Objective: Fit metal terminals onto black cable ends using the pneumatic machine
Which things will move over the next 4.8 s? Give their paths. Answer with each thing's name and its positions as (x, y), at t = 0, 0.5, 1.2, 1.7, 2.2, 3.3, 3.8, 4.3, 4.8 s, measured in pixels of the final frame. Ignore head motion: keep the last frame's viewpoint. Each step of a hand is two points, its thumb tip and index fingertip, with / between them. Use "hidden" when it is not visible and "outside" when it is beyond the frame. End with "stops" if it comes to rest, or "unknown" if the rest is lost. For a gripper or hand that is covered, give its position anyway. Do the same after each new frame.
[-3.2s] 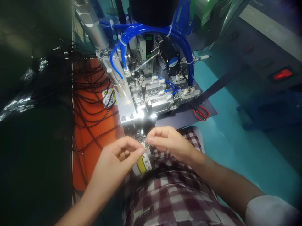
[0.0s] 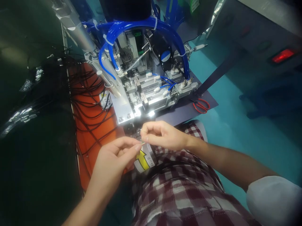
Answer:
black cable with stripped wire ends: (143, 144) (138, 140) (138, 138) (139, 139) (139, 139) (142, 131) stops
left hand: (141, 143)/(137, 148) (138, 139)/(136, 148) (139, 139)/(134, 148) (139, 139)/(135, 147) (141, 138)/(137, 144) (132, 139)/(139, 133) stops
right hand: (140, 142)/(145, 142) (139, 141)/(143, 141) (139, 137)/(143, 140) (139, 141)/(143, 143) (142, 136)/(144, 141) (143, 128)/(147, 131) (142, 128)/(146, 130) (143, 129)/(146, 131) (141, 130)/(146, 132)

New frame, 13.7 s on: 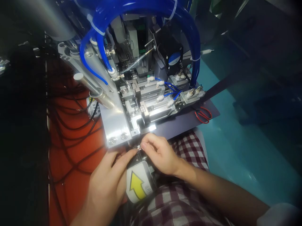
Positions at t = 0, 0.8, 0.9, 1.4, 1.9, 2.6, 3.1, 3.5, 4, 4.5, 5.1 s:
black cable with stripped wire ends: (138, 149) (140, 151) (140, 151) (141, 155) (114, 175) (110, 178) (103, 161) (96, 148) (67, 168) hidden hidden
black cable with stripped wire ends: hidden hidden hidden hidden hidden hidden hidden hidden hidden (140, 209) (142, 174)
left hand: (122, 163)/(134, 152) (123, 161)/(134, 152) (123, 161)/(133, 152) (121, 164)/(132, 153) (93, 177)/(106, 168) (94, 178)/(107, 166) (95, 159)/(98, 151) (97, 142)/(92, 132) outside/(85, 218) (134, 200)/(139, 182) (142, 176)/(141, 175)
right hand: (142, 145)/(146, 152) (142, 140)/(147, 151) (142, 140)/(146, 151) (140, 144)/(147, 152) (140, 146)/(148, 153) (179, 157)/(182, 161) (175, 166)/(181, 169) (179, 173)/(185, 175) outside (152, 179)/(159, 195) (143, 174)/(148, 172)

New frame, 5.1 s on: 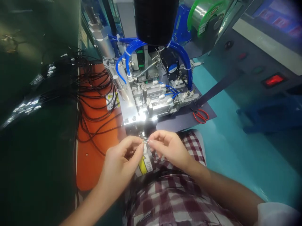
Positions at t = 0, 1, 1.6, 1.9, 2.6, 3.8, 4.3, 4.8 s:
black cable with stripped wire ends: (145, 141) (141, 142) (141, 144) (140, 144) (139, 147) (144, 145) (148, 152) (148, 150)
left hand: (145, 147)/(145, 148) (141, 141)/(139, 147) (141, 142)/(138, 149) (142, 142)/(139, 148) (138, 142)/(135, 151) (143, 146)/(141, 150) (147, 152)/(143, 155) (147, 150)/(144, 154)
right hand: (146, 144)/(149, 145) (143, 144)/(144, 145) (144, 146)/(145, 148) (143, 146)/(145, 149) (139, 149)/(144, 150) (145, 148)/(148, 148) (151, 151)/(151, 153) (149, 148)/(152, 151)

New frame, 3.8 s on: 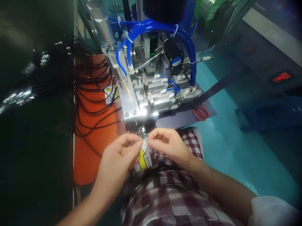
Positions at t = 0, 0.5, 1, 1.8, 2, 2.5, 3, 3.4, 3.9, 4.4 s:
black cable with stripped wire ends: (144, 140) (148, 148) (148, 145) (143, 141) (141, 141) (142, 141) stops
left hand: (143, 142)/(141, 145) (147, 147)/(143, 151) (147, 146)/(144, 149) (142, 140)/(141, 148) stops
right hand: (146, 143)/(149, 144) (151, 146)/(152, 148) (149, 144)/(152, 146) (144, 138)/(146, 143) (144, 140)/(145, 145) (144, 142)/(146, 145) (145, 142)/(147, 143) (140, 143)/(146, 144) (143, 144)/(147, 145) (143, 145)/(148, 147)

